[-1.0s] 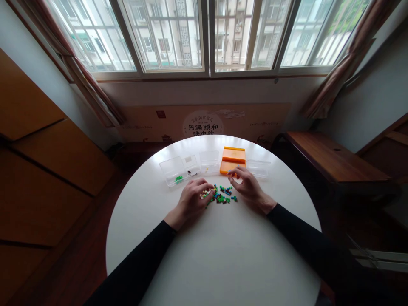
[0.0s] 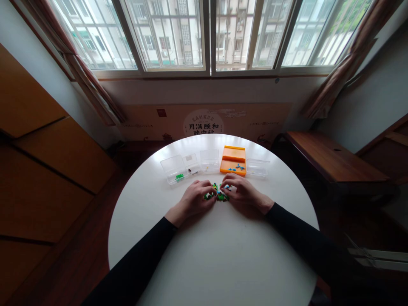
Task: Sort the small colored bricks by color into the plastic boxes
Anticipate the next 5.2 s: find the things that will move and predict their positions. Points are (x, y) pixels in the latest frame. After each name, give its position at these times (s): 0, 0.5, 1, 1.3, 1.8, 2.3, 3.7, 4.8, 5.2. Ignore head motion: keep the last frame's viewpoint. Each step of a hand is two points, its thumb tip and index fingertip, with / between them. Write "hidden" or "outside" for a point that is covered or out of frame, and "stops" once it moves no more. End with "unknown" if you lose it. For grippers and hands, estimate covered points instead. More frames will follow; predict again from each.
small blue brick: hidden (218, 191) (217, 192) (218, 189) (232, 170) hidden hidden hidden hidden
right hand: (222, 190)/(222, 192) (221, 192)/(220, 192) (221, 191)/(221, 193) (219, 197)/(218, 193) (233, 170)/(232, 171) (235, 173)/(233, 170) (222, 195)/(221, 195) (222, 196)/(222, 195) (221, 193)/(222, 192)

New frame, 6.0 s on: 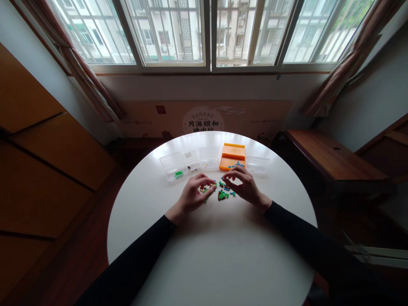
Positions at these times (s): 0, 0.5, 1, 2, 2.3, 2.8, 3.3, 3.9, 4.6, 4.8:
small blue brick: (222, 178) (234, 165) hidden hidden hidden hidden hidden hidden hidden hidden
left hand: (217, 187)/(216, 186) (214, 189)/(214, 189) (214, 188)/(214, 188) (213, 188)/(212, 189) (210, 185)/(214, 186) (210, 185)/(212, 185) (208, 182)/(211, 181) (208, 184)/(211, 184) (208, 183)/(208, 185) (211, 182)/(211, 184)
right hand: (224, 179)/(224, 179) (235, 164)/(235, 166) (235, 169)/(234, 169) (224, 183)/(223, 185) stops

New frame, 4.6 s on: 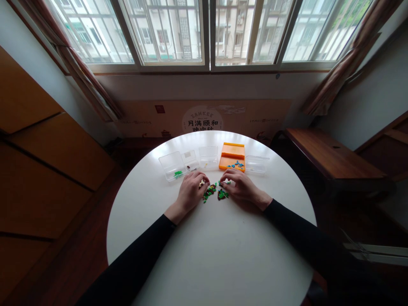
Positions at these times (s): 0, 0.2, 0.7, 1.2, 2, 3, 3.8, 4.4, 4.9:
small blue brick: (208, 183) (211, 182) (216, 184) (232, 165) hidden hidden hidden hidden hidden
left hand: (208, 182)/(208, 184) (210, 181)/(210, 183) (218, 185)/(215, 185) (214, 186)/(212, 188) (213, 188)/(214, 188) (213, 188)/(215, 188) (214, 197)/(218, 196) (216, 197)/(215, 197) (213, 193)/(215, 194)
right hand: (222, 183)/(222, 185) (221, 184)/(220, 184) (219, 187)/(217, 185) (234, 165)/(232, 166) (226, 188)/(223, 188) (221, 193)/(217, 194) stops

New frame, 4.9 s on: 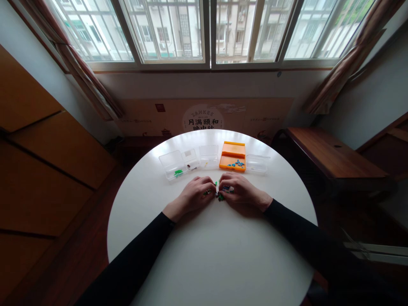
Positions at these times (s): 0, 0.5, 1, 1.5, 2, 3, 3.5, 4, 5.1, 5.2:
small blue brick: (215, 191) (216, 186) (234, 164) hidden hidden hidden hidden hidden hidden hidden
left hand: (214, 192)/(215, 193) (217, 187)/(215, 189) (213, 184)/(213, 185) (206, 186)/(209, 185) (211, 188)/(211, 188) (209, 191)/(214, 189) (207, 191)/(213, 190) (207, 188)/(209, 190) (210, 183)/(208, 186) (210, 182)/(209, 185)
right hand: (221, 192)/(220, 193) (219, 188)/(218, 188) (235, 163)/(235, 165) (235, 167)/(233, 169) (225, 181)/(223, 182) (222, 183)/(222, 184) stops

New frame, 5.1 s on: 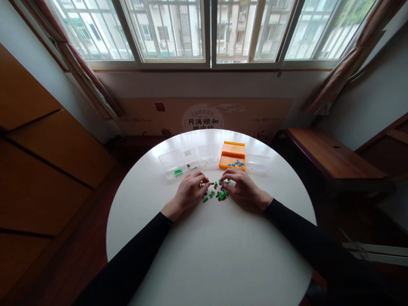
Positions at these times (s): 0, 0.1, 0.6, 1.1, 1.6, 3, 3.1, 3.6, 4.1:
small cream brick: (208, 183) (209, 182) (215, 183) (217, 184) (207, 163) hidden hidden hidden hidden
left hand: (209, 183)/(208, 186) (210, 182)/(208, 185) (216, 184)/(214, 185) (216, 185)/(216, 186) (205, 163)/(206, 165) (209, 189)/(214, 188) stops

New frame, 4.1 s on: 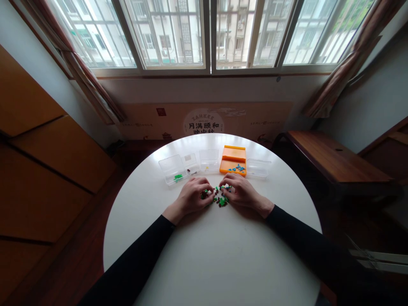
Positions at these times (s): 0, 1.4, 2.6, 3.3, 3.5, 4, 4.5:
small cream brick: (213, 191) (209, 166) hidden hidden hidden hidden hidden
left hand: (211, 194)/(212, 194) (208, 166)/(208, 168) (214, 200)/(214, 201) (214, 197)/(215, 199) (213, 196)/(214, 198) (212, 192)/(212, 194) (212, 190)/(211, 192)

